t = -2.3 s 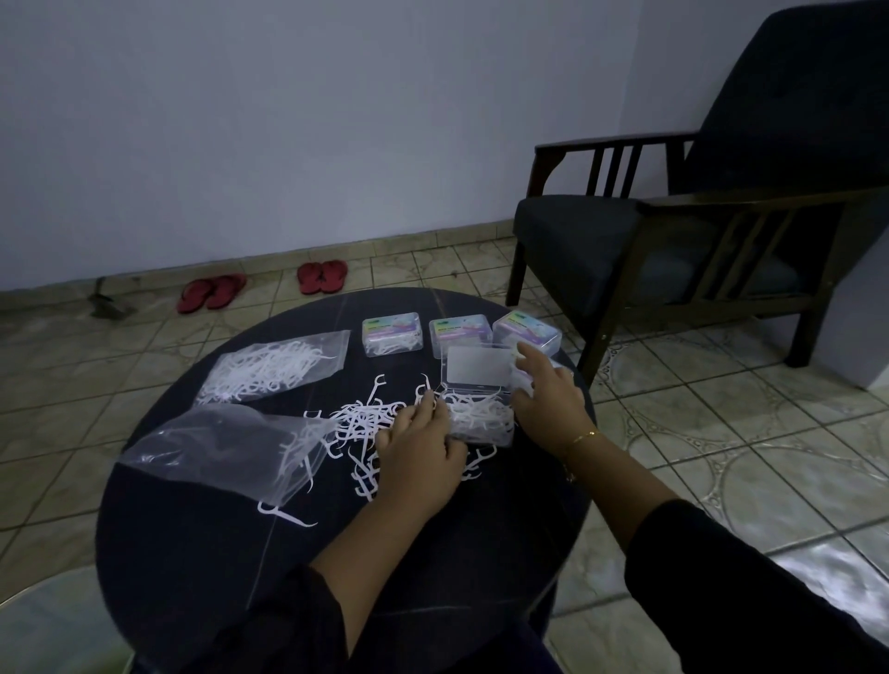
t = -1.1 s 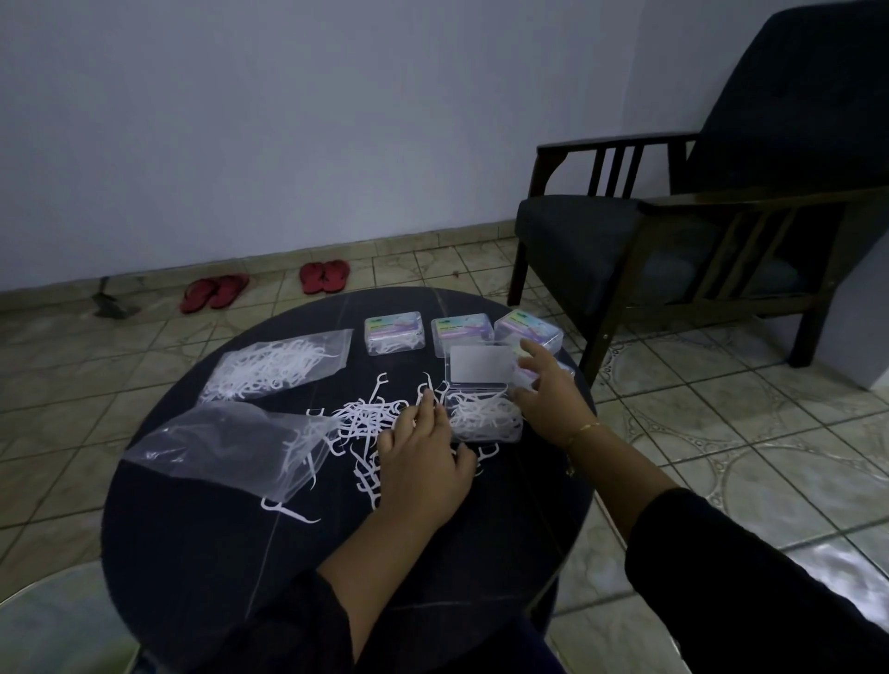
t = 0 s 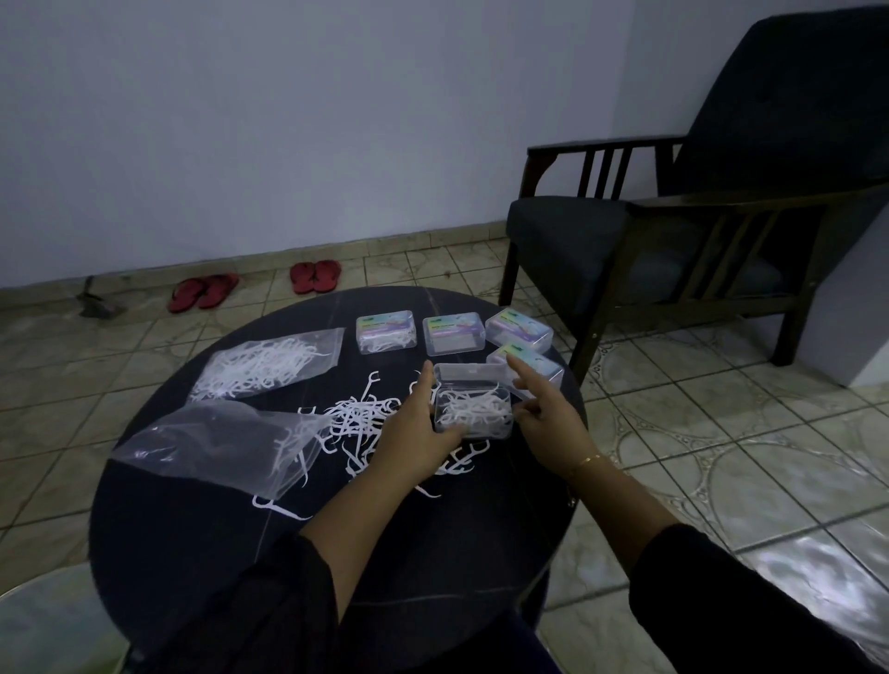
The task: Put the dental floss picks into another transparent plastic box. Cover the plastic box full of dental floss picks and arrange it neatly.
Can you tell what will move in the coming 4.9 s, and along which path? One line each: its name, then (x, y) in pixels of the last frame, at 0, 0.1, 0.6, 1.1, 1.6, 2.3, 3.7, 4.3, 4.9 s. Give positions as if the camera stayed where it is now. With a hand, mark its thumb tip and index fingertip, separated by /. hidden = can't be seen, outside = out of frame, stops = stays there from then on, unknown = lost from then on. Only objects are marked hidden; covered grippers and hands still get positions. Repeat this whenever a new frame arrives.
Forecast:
clear plastic floss box with label: (472, 406) (472, 406) (471, 408) (471, 412) (471, 412) (414, 366) (391, 338) stops
clear plastic floss box with label: (453, 333) (453, 333) (453, 333) (453, 333) (453, 333) (453, 333) (444, 344) (465, 408) (463, 407)
left hand: (466, 426)/(427, 354) (465, 427)/(428, 356) (463, 428)/(425, 359) (456, 429)/(442, 372) (446, 435)/(445, 408) (387, 359)/(387, 342) (431, 371)/(406, 310) (474, 430)/(431, 367) (464, 424)/(431, 374)
right hand: (523, 405)/(507, 349) (521, 409)/(506, 349) (509, 402)/(504, 350) (502, 399)/(506, 377) (490, 422)/(491, 412) (442, 359)/(434, 347) (447, 356)/(435, 309) (468, 425)/(461, 384) (468, 431)/(464, 390)

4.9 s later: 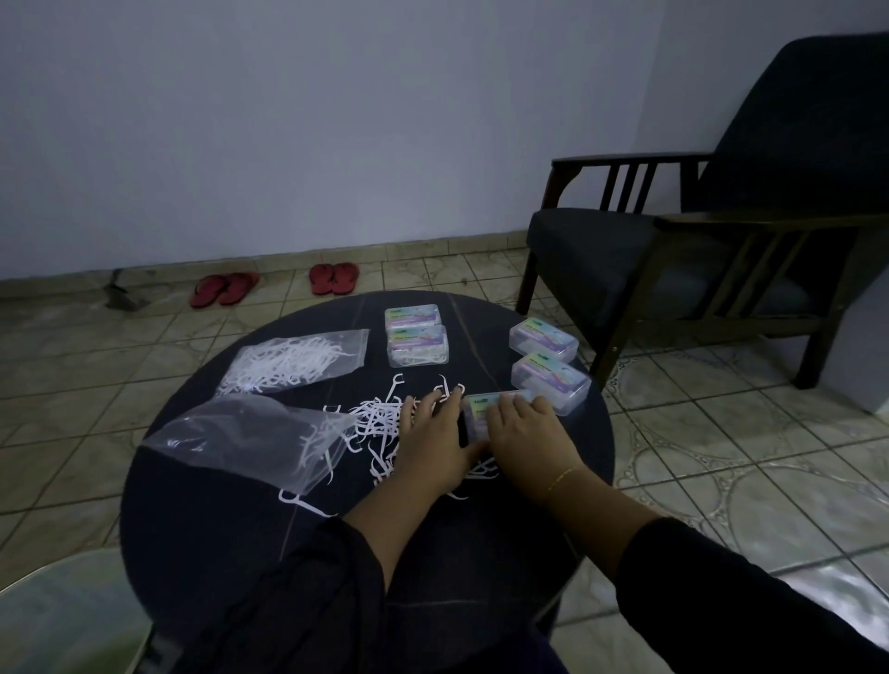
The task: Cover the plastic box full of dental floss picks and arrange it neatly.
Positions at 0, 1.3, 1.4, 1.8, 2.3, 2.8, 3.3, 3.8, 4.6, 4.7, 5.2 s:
small bunch of white floss picks: (479, 471) (479, 471) (432, 487) (405, 491) (412, 499) (421, 510) (426, 509) (435, 505) (430, 505) (429, 506) (422, 508)
left hand: (489, 430)/(457, 378) (408, 461)/(426, 423) (380, 489)/(408, 442) (354, 509)/(378, 448) (404, 496)/(396, 439) (411, 495)/(410, 447) (410, 508)/(411, 500) (410, 505)/(409, 495) (414, 490)/(408, 484) (410, 491)/(402, 492) (408, 504)/(397, 500)
right hand: (494, 437)/(490, 396) (473, 473)/(463, 449) (475, 480)/(466, 450) (436, 485)/(449, 439) (439, 479)/(428, 459) (446, 484)/(435, 467) (448, 480)/(451, 467) (470, 490)/(479, 466) (478, 472)/(484, 459) (482, 470)/(486, 454) (473, 498)/(486, 465)

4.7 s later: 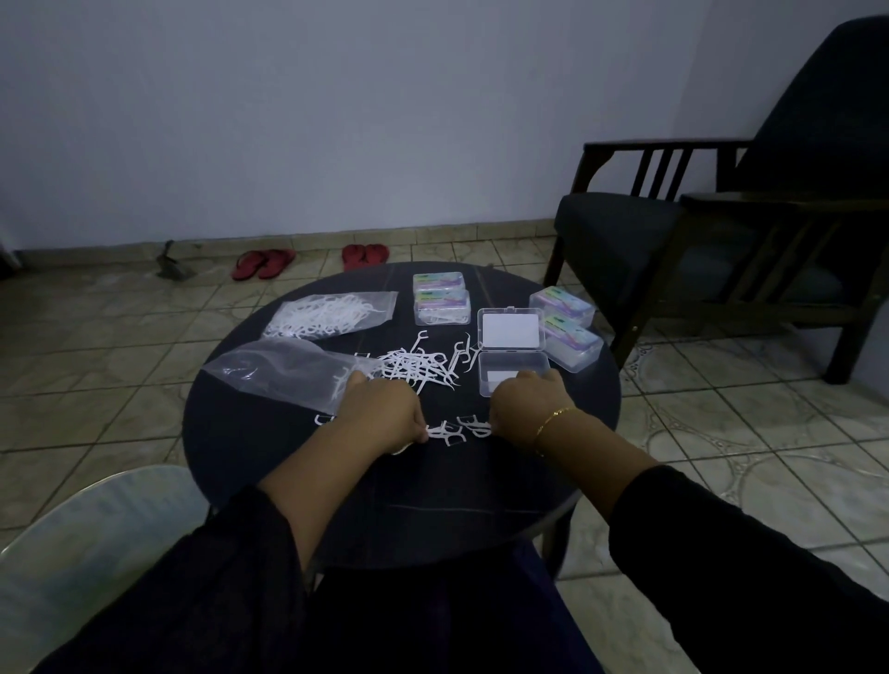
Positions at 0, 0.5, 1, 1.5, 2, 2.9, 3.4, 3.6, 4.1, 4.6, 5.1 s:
small bunch of white floss picks: (444, 434) (438, 434) (443, 414) (452, 380) (519, 363) (526, 376) (513, 376) stops
white floss pick: hidden hidden (569, 398) (569, 398) (569, 398) (558, 405) (536, 414) (523, 417) (509, 349) (529, 346) hidden
white floss pick: hidden (480, 423) (494, 389) (505, 418) (505, 418) (505, 418) (512, 418) (505, 422) (505, 427) (510, 348) hidden
left hand: (429, 425)/(421, 426) (426, 435)/(416, 431) (434, 412)/(427, 417) (443, 384)/(435, 391) (507, 351)/(498, 359) (521, 357)/(523, 367) (506, 425)/(496, 416) (494, 426)/(490, 426) (485, 425)/(484, 426) (510, 351)/(508, 351) (398, 363)/(409, 344)
right hand: (494, 412)/(499, 400) (485, 434)/(499, 411) (512, 371)/(528, 375) (510, 358)/(511, 351) (558, 341)/(563, 345) (564, 387)/(566, 376) (538, 417)/(551, 412) (528, 422)/(541, 415) (509, 341)/(516, 351) (528, 343)/(535, 349) (467, 353)/(464, 345)

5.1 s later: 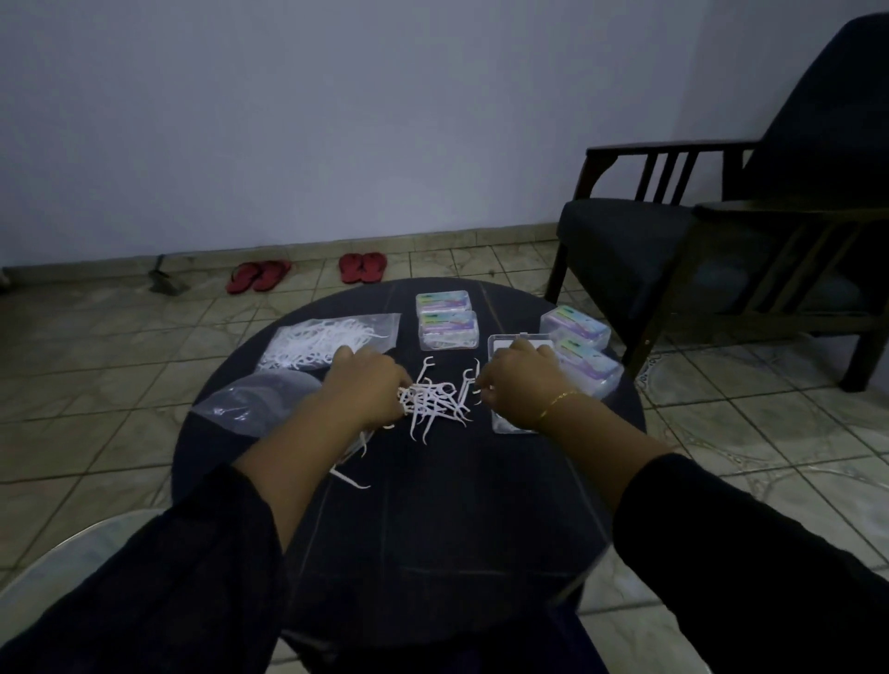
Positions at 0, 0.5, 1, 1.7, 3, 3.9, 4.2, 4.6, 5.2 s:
large bunch of white floss picks: (433, 402) (424, 392) (427, 386) (435, 441) (433, 478) (437, 458) (431, 457) (432, 449) (486, 402)
left hand: (404, 399)/(416, 376) (405, 399)/(411, 366) (439, 412)/(416, 409) (429, 430)/(422, 435) (407, 481)/(412, 464) (404, 477)/(397, 484) (389, 489)/(384, 504) (405, 453)/(403, 446) (450, 433)/(447, 433)
right hand: (479, 387)/(475, 377) (461, 385)/(449, 368) (448, 394)/(438, 378) (444, 421)/(442, 413) (466, 453)/(460, 447) (533, 406)/(521, 388) (510, 414)/(504, 400) (513, 422)/(504, 410) (533, 399)/(540, 381)

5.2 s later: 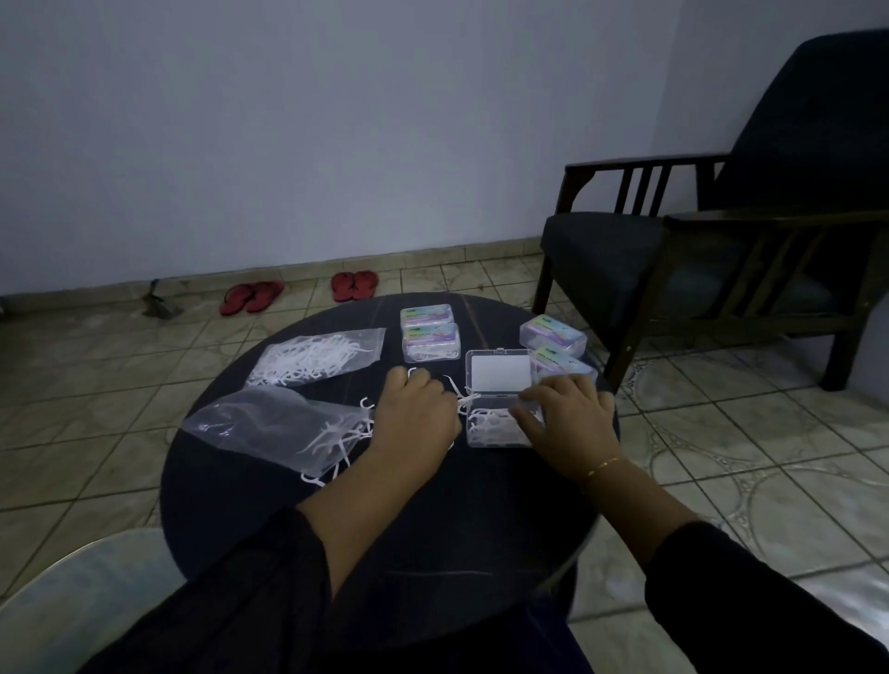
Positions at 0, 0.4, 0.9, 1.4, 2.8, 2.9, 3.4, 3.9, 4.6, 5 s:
large bunch of white floss picks: (460, 407) (516, 418) (498, 419) (502, 421) stops
few white floss picks: hidden (378, 447) (378, 447) (378, 447) (379, 464) (384, 463) (396, 473) (410, 480) (410, 499) (414, 511)
left hand: (430, 441)/(427, 440) (502, 434)/(490, 407) (479, 434)/(473, 422) (477, 440)/(479, 412) (348, 483)/(367, 443) (353, 485)/(376, 460) (388, 485)/(397, 462) (394, 467)/(405, 440) (391, 491)/(401, 484) (393, 492)/(397, 493)
right hand: (508, 404)/(516, 387) (530, 406)/(531, 389) (503, 433)/(502, 410) (499, 442)/(506, 413) (428, 440)/(418, 422) (429, 444)/(418, 432) (420, 475)/(401, 429) (435, 462)/(414, 455) (441, 475)/(449, 466) (437, 485)/(444, 480)

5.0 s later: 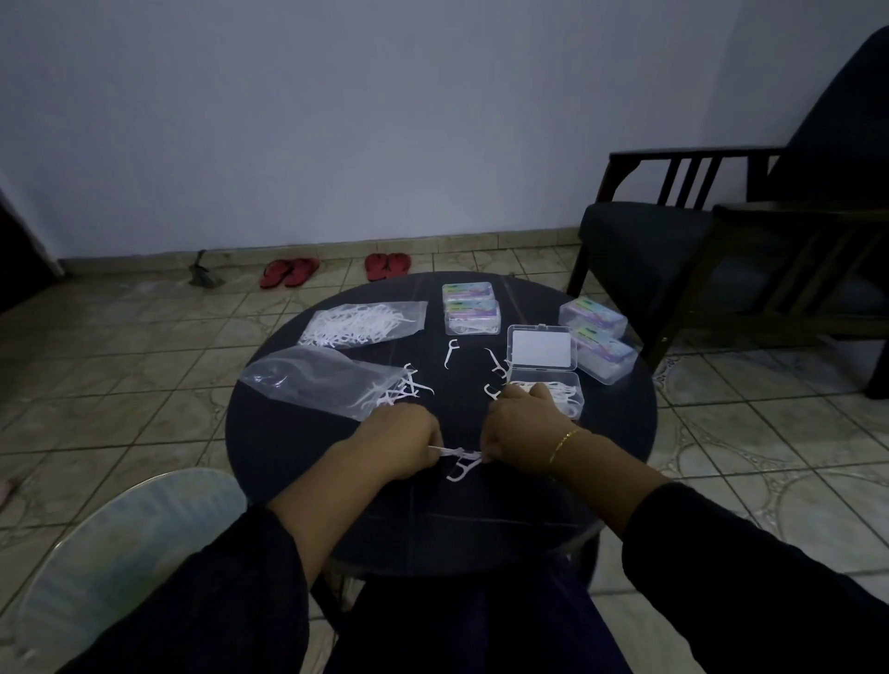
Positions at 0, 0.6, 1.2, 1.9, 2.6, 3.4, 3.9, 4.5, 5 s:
few white floss picks: (463, 459) (464, 440) (548, 377) (542, 374) hidden hidden hidden hidden hidden
few loose white floss picks: (493, 371) (493, 371) (493, 371) (493, 371) (493, 371) (493, 371) (479, 376) (470, 393) (466, 424)
left hand: (437, 447)/(440, 449) (441, 425)/(437, 434) (533, 367)/(533, 368) (537, 373)/(539, 354) (524, 397)/(519, 360) (505, 400)/(505, 377) (481, 388)/(457, 348) (453, 412)/(461, 384) (443, 419)/(451, 385)
right hand: (479, 444)/(484, 441) (507, 459)/(517, 439) (591, 381)/(604, 356) (571, 369)/(573, 344) (558, 388)/(557, 377) (557, 393)/(562, 366) (480, 378)/(493, 374) (475, 414)/(482, 412) (475, 411)/(444, 385)

